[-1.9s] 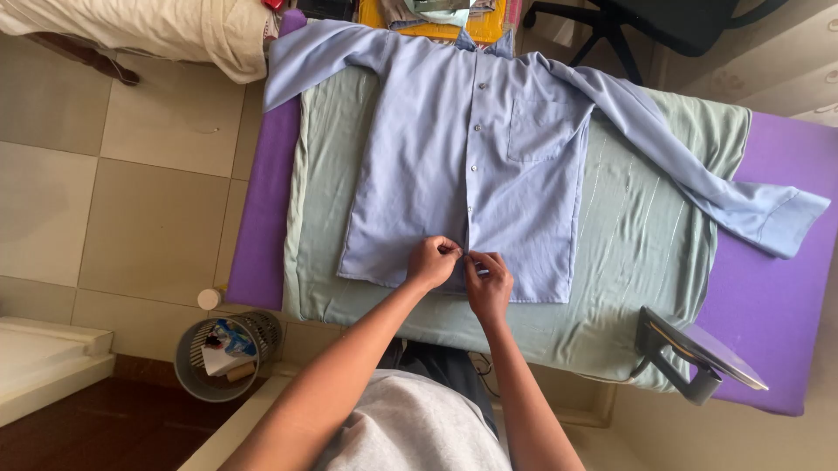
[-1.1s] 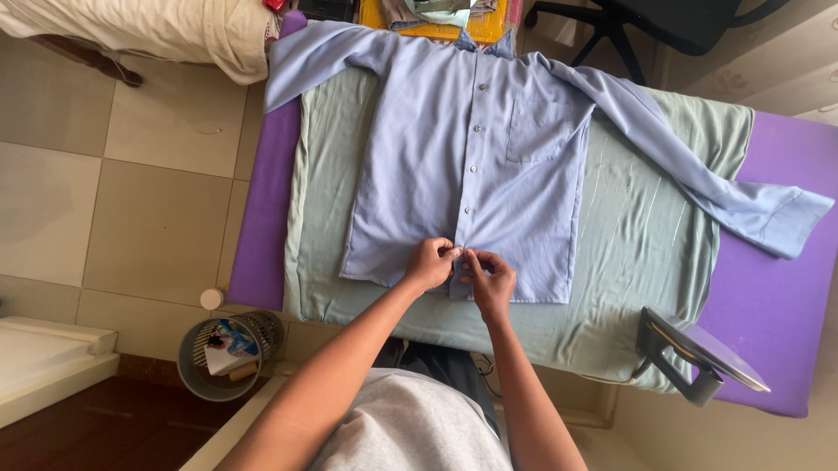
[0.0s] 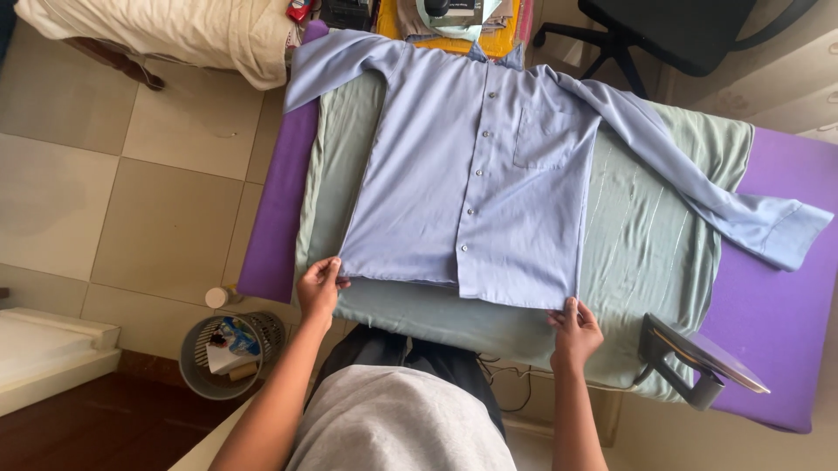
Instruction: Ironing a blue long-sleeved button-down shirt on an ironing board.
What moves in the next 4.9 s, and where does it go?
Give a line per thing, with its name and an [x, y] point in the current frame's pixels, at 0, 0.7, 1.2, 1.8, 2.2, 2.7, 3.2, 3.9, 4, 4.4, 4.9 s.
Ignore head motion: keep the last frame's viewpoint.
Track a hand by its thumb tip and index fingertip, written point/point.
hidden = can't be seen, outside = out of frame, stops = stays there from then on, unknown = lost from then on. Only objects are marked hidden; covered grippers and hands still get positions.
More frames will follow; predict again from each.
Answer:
blue button-down shirt: [477, 171] [469, 185] [449, 204] [441, 227] [431, 256] [423, 283] [416, 275] [420, 267] [432, 264] [424, 266] [422, 266]
left hand: [336, 258]/[340, 258] [299, 293]/[306, 288] [297, 312]/[295, 313] [308, 287]/[313, 287] [339, 262]/[319, 255] [315, 276]/[303, 271] [496, 184]/[498, 173] [500, 138]/[501, 130] [502, 130]/[501, 122] [509, 128]/[507, 103] [505, 126]/[504, 115]
right hand: [570, 300]/[570, 299] [581, 338]/[571, 333] [531, 370]/[546, 369] [561, 353]/[549, 358] [525, 301]/[532, 309] [524, 324]/[538, 321] [707, 139]/[701, 128] [784, 256]/[788, 254] outside [779, 332]/[801, 345] [800, 364]/[812, 367]

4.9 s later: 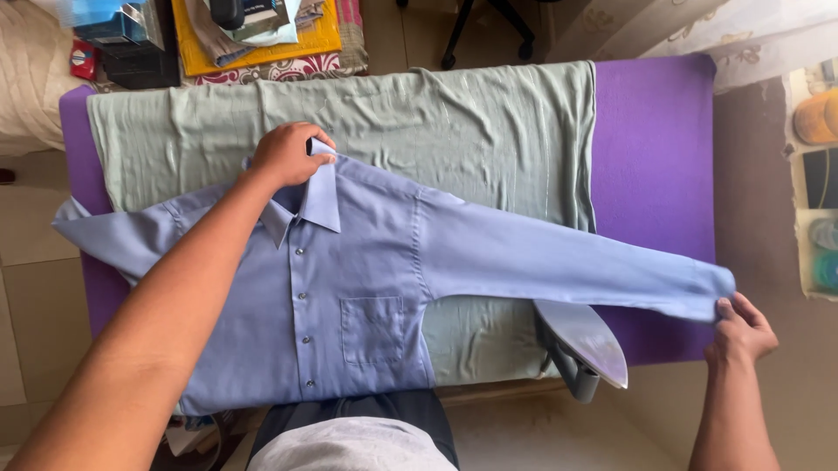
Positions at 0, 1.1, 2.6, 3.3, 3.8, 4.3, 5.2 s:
blue button-down shirt: [305, 338] [300, 334] [299, 333] [300, 320] [299, 322] [300, 343] [307, 340]
left hand: [333, 166]/[329, 153] [389, 178]/[394, 139] [410, 178]/[409, 173] [423, 169]/[423, 162] [422, 180]/[417, 170] [365, 217]/[365, 188] [141, 266]/[144, 270]
right hand: [721, 300]/[735, 297] [412, 417]/[420, 414] [422, 401]/[421, 395] [430, 413]/[428, 439] [428, 446]/[437, 437] [459, 400]/[459, 395] [413, 384]/[444, 379]

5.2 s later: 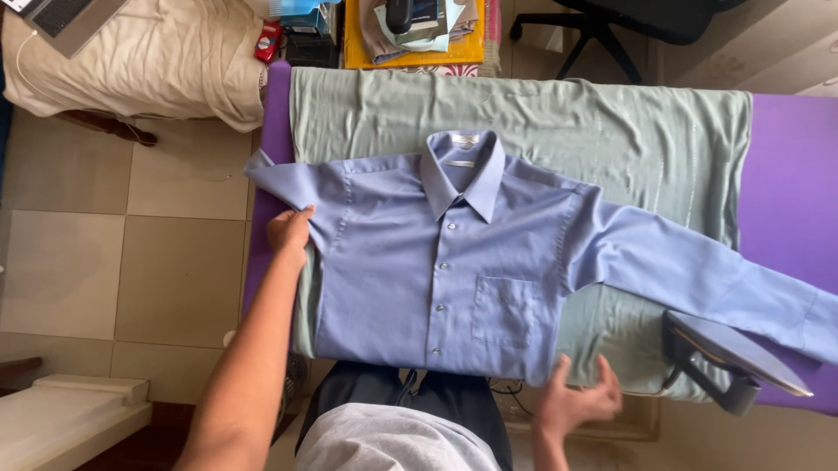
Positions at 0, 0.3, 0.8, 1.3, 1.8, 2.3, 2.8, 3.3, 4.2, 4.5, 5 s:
blue button-down shirt: [439, 306] [426, 301] [432, 297] [452, 302] [441, 278] [444, 284] [456, 292] [459, 295] [449, 286] stops
grey clothes iron: [727, 360] [727, 360] [727, 360] [727, 360] [727, 360] [727, 360] [727, 360] [727, 360] [725, 376] [696, 362] [375, 303]
left hand: [316, 209]/[313, 214] [209, 188]/[230, 177] [194, 235]/[188, 228] [362, 160]/[356, 154] [337, 135]/[332, 128] [315, 191]/[305, 193] [346, 333]/[344, 324] [342, 363]/[320, 369] [317, 326]/[309, 330] [321, 277]/[319, 275] [342, 133]/[333, 117]
right hand: [565, 357]/[601, 356] [393, 312]/[402, 296] [434, 284]/[435, 270] [546, 184]/[568, 168] [546, 155]/[556, 147] [564, 257]/[590, 262] [570, 370]/[572, 375] [548, 394]/[554, 395] [697, 382]/[751, 403] [698, 381]/[712, 390] [388, 306]/[407, 314]

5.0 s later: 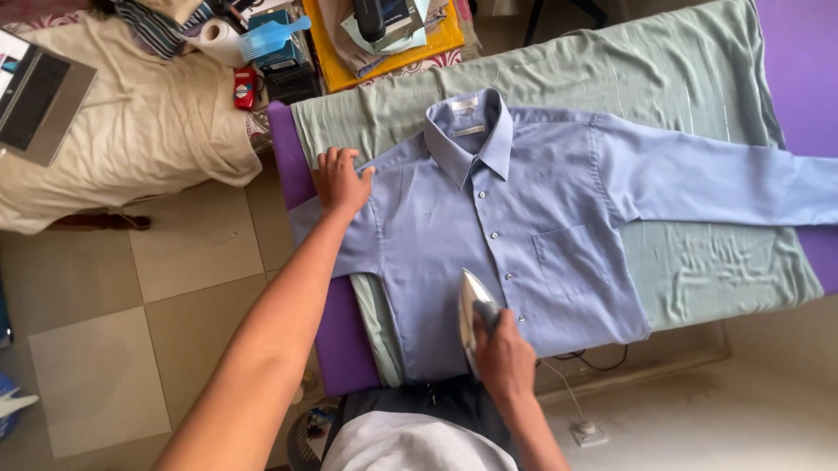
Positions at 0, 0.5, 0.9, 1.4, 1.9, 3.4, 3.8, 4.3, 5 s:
blue button-down shirt: [505, 275] [513, 265] [511, 264] [506, 255] [508, 254] [507, 252] [514, 256] stops
grey clothes iron: [479, 321] [417, 265] [422, 239] [444, 218] [466, 226] [424, 165] [423, 174] [414, 215] [431, 223]
left hand: [371, 165]/[358, 152] [364, 152]/[355, 157] [360, 154]/[354, 160] [369, 146]/[360, 126] [427, 115]/[428, 105] [355, 145]/[350, 151] [359, 158]/[354, 161] [354, 154]/[348, 160] [353, 155]/[348, 161]
right hand: [477, 318]/[497, 321] [406, 268]/[423, 271] [415, 241]/[435, 239] [438, 211]/[456, 218] [463, 217]/[481, 226] [418, 150]/[435, 157] [415, 163]/[433, 169] [398, 214]/[416, 213] [427, 230]/[449, 210]

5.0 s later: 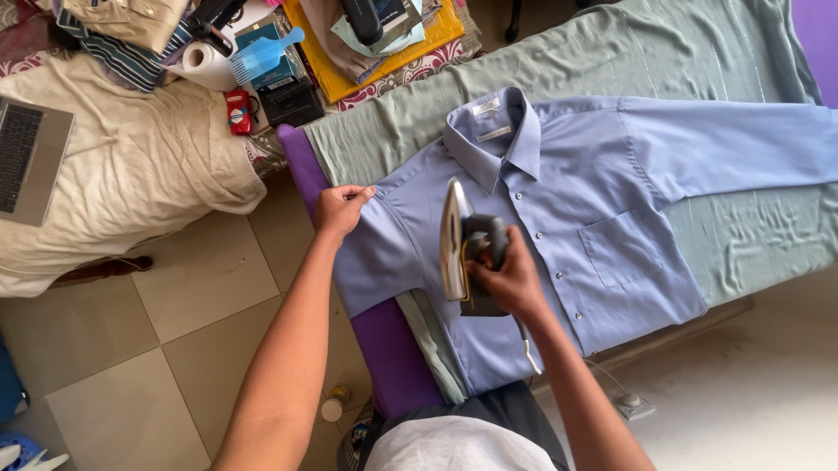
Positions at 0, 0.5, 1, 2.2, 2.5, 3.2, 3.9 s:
grey clothes iron: [471, 254] [507, 273] [508, 279] [490, 262] [477, 240] [465, 222] [477, 223]
left hand: [372, 189]/[367, 195] [370, 192]/[366, 197] [369, 192]/[365, 198] [368, 188]/[365, 191] [368, 188]/[364, 192] [364, 188]/[362, 190] [433, 128]/[471, 107]
right hand: [469, 262]/[490, 238] [506, 271]/[530, 269] [510, 277]/[530, 279] [508, 235]/[492, 259] [504, 205]/[483, 226] [471, 181]/[466, 213] [474, 194]/[476, 227]

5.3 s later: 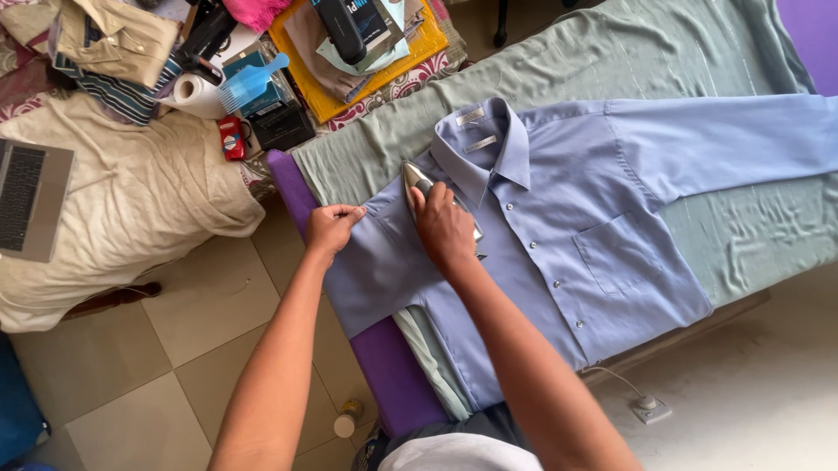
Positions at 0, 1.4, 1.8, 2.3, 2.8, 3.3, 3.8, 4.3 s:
grey clothes iron: [435, 204] [479, 265] [478, 339] [499, 338] [478, 276] [483, 271] [472, 267] [481, 252]
right hand: [409, 195]/[434, 201] [469, 257]/[490, 261] [460, 348]/[480, 347] [494, 341]/[514, 346] [503, 245]/[483, 259] [525, 233]/[500, 248] [471, 243]/[476, 271] [487, 215]/[478, 245]

